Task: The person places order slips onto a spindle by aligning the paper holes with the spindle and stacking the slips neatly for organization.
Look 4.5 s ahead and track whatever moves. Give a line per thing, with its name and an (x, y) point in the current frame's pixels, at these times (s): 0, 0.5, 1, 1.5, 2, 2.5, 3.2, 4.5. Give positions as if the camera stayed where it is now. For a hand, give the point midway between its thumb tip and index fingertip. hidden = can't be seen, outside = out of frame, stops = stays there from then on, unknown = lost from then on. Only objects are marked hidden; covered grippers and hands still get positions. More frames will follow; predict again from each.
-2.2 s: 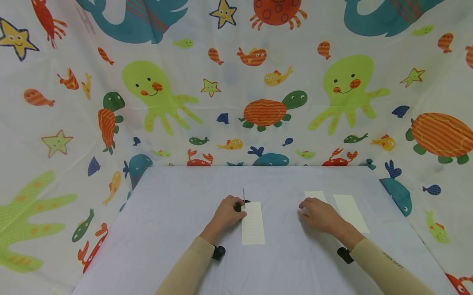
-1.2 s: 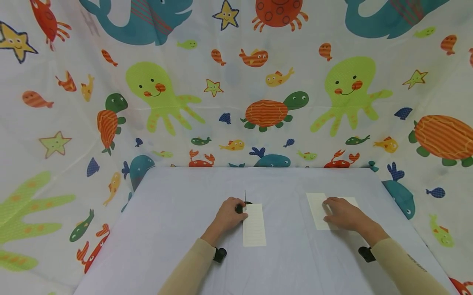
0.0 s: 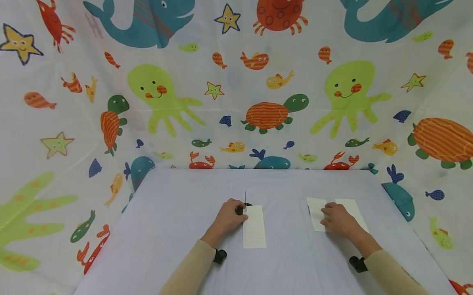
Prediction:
cream lined order slip: (320, 214) (319, 214) (317, 213) (315, 213) (312, 210) (302, 207) (291, 211) (272, 207)
left hand: (242, 213) (242, 214) (242, 213) (242, 213) (242, 213) (241, 213) (241, 213) (238, 203)
right hand: (319, 218) (319, 217) (316, 213) (314, 210) (313, 209) (303, 208) (291, 210) (272, 205)

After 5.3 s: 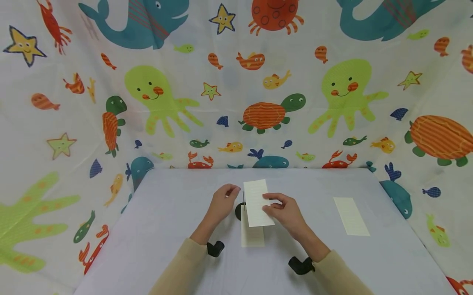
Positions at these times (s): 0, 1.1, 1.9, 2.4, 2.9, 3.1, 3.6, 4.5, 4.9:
cream lined order slip: (258, 203) (252, 207) (252, 207) (252, 205) (252, 206) (252, 207) (252, 208) (252, 217) (251, 219)
left hand: (235, 190) (237, 189) (237, 188) (237, 187) (237, 188) (238, 189) (238, 190) (237, 198) (237, 202)

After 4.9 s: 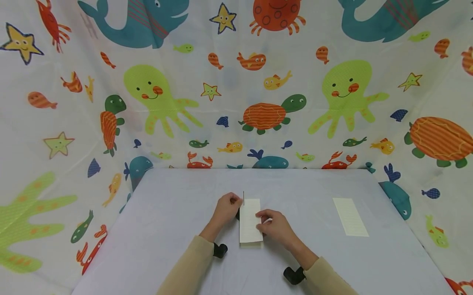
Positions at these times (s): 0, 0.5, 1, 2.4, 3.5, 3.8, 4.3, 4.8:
left hand: (237, 202) (237, 205) (237, 208) (240, 213) stops
right hand: (252, 223) (253, 227) (254, 231) (255, 231) (271, 234) (279, 231) (294, 226) (306, 222)

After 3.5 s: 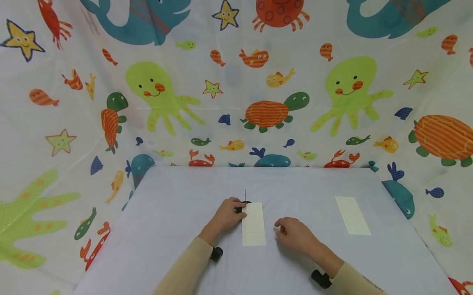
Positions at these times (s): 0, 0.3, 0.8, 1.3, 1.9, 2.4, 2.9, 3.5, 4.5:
right hand: (273, 232) (280, 229) (295, 224) (308, 220) (326, 215) (343, 215) (348, 218) stops

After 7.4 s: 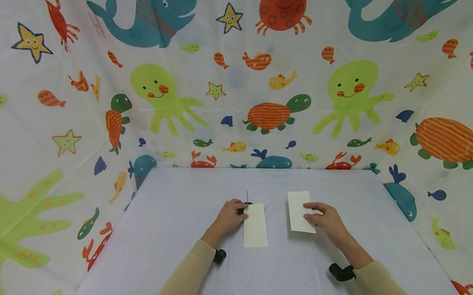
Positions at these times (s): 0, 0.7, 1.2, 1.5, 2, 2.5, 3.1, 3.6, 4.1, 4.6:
cream lined order slip: (301, 211) (287, 209) (278, 206) (274, 205) (267, 204) (261, 203) (256, 204) stops
left hand: (243, 212) (243, 212) (243, 212) (243, 212) (240, 205) (238, 188) (242, 186) stops
right hand: (301, 211) (287, 209) (278, 206) (274, 204) (267, 202) (261, 202) (256, 203) stops

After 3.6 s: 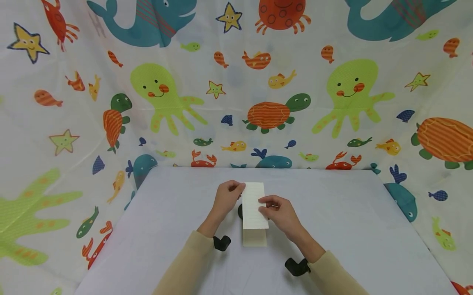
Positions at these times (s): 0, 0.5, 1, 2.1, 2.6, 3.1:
cream lined order slip: (255, 205) (255, 204) (255, 204) (254, 212) (253, 217) (252, 221)
left hand: (240, 186) (240, 186) (241, 187) (240, 195) (240, 200) (240, 204)
right hand: (255, 206) (255, 205) (255, 206) (255, 216) (255, 222) (254, 226)

